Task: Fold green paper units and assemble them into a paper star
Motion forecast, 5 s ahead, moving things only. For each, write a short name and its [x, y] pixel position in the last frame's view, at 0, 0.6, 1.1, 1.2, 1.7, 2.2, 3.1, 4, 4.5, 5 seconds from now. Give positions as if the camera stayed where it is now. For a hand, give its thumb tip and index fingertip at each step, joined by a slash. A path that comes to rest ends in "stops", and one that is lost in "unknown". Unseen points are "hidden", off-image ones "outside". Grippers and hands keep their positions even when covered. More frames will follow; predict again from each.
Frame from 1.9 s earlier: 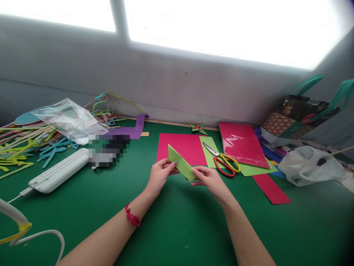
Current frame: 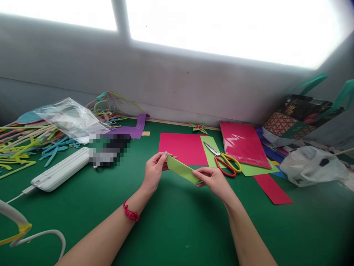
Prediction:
folded light green paper strip with pointed ends: [183, 169] [181, 173] [185, 183] [187, 186] [184, 179] [182, 175] [181, 166] [181, 166] [179, 164] [180, 163]
left hand: [167, 154]/[172, 156] [168, 154]/[173, 155] [176, 161]/[181, 162] [178, 162]/[182, 163] [173, 158]/[177, 161] [169, 155]/[173, 157] [175, 158]/[176, 157] [175, 158]/[176, 157] [172, 157]/[174, 156] [172, 156]/[176, 155]
right hand: [195, 172]/[192, 175] [191, 175]/[188, 176] [186, 175]/[184, 182] [186, 175]/[184, 181] [189, 177]/[188, 184] [191, 177]/[189, 181] [193, 167]/[186, 176] [196, 164]/[187, 169] [188, 172]/[183, 172] [192, 168]/[187, 175]

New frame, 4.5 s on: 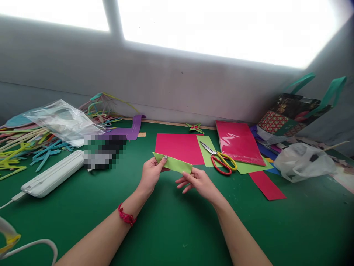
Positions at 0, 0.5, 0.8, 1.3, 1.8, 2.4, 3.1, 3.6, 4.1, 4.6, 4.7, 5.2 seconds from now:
left hand: [168, 158]/[170, 157] [168, 157]/[172, 156] [177, 163]/[179, 159] [171, 159]/[175, 157] [166, 155]/[169, 153] [170, 159]/[172, 158] [167, 155]/[172, 153] [175, 162]/[176, 161] [181, 167]/[183, 164] [168, 157]/[178, 160] [169, 158]/[178, 158] [168, 157]/[175, 158]
right hand: [184, 172]/[179, 172] [188, 168]/[183, 175] [187, 169]/[182, 175] [190, 167]/[189, 176] [194, 166]/[193, 175] [190, 168]/[190, 178] [191, 167]/[191, 175] [191, 167]/[188, 178] [186, 170]/[186, 173] [184, 170]/[183, 172] [185, 170]/[183, 169] [189, 168]/[185, 164]

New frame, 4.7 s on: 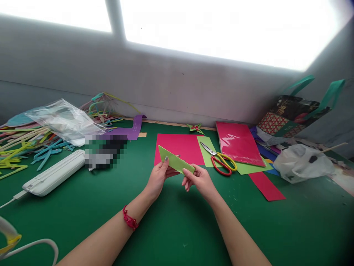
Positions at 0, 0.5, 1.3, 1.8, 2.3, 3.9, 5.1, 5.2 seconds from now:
folded light green paper strip with pointed ends: [176, 163] [176, 160] [191, 162] [182, 166] [181, 166] [194, 173] [179, 168] [180, 168]
left hand: [169, 158]/[178, 158] [168, 157]/[176, 158] [161, 156]/[170, 149] [174, 163]/[179, 156] [177, 166]/[178, 156] [184, 178]/[187, 163] [180, 167]/[182, 174] [178, 166]/[183, 174]
right hand: [185, 170]/[183, 169] [189, 168]/[186, 164] [196, 163]/[197, 156] [188, 165]/[191, 159] [191, 165]/[191, 162] [184, 170]/[184, 168] [187, 166]/[187, 181] [187, 167]/[186, 181]

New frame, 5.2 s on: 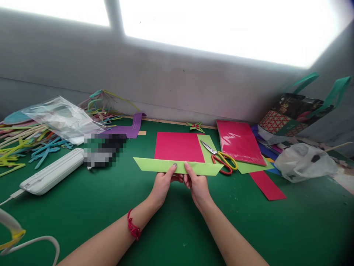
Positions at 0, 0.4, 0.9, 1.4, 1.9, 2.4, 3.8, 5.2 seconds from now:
left hand: [179, 165]/[183, 173] [180, 167]/[181, 183] [175, 162]/[178, 160] [175, 163]/[175, 157] [177, 165]/[177, 161] [174, 162]/[175, 160] [173, 162]/[176, 162] [174, 164]/[176, 163]
right hand: [187, 165]/[187, 180] [183, 168]/[186, 186] [190, 164]/[189, 169] [190, 163]/[187, 160] [185, 166]/[186, 157] [184, 172]/[179, 162] [183, 175]/[172, 171] [183, 174]/[172, 171]

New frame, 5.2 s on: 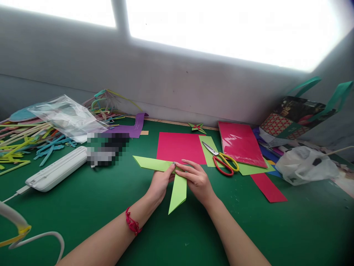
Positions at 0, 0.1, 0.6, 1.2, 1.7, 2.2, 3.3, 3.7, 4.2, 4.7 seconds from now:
folded light green paper strip with pointed ends: [178, 170] [177, 170] [180, 168] [181, 169] [182, 170] [179, 170] [184, 169] [188, 174] [188, 177] [185, 172]
left hand: [177, 164]/[178, 163] [177, 164]/[178, 163] [180, 167]/[183, 164] [184, 166]/[185, 165] [183, 167]/[185, 165] [181, 166]/[183, 167] [187, 170]/[191, 175] [191, 177]/[196, 181] [190, 179]/[191, 179] [187, 172]/[190, 174]
right hand: [185, 174]/[175, 171] [185, 173]/[175, 171] [187, 173]/[178, 172] [210, 163]/[202, 162] [188, 172]/[186, 182] [184, 174]/[179, 182] [190, 170]/[190, 179] [192, 167]/[197, 179] [189, 170]/[193, 180] [189, 171]/[191, 179]

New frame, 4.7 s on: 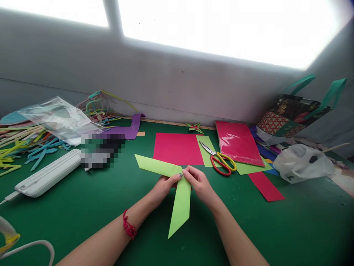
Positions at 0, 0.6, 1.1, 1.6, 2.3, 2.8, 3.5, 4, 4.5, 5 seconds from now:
left hand: [182, 173]/[186, 175] [178, 168]/[178, 173] [177, 167]/[177, 172] [185, 175]/[188, 180] [187, 183]/[188, 182] [187, 182]/[187, 189] [180, 170]/[181, 174] [180, 169]/[180, 175] [181, 170]/[183, 174] [182, 171]/[183, 175]
right hand: [185, 172]/[187, 180] [181, 172]/[184, 183] [182, 172]/[186, 184] [189, 166]/[194, 182] [185, 170]/[189, 180] [185, 171]/[189, 180] [183, 173]/[185, 182] [184, 171]/[188, 181] stops

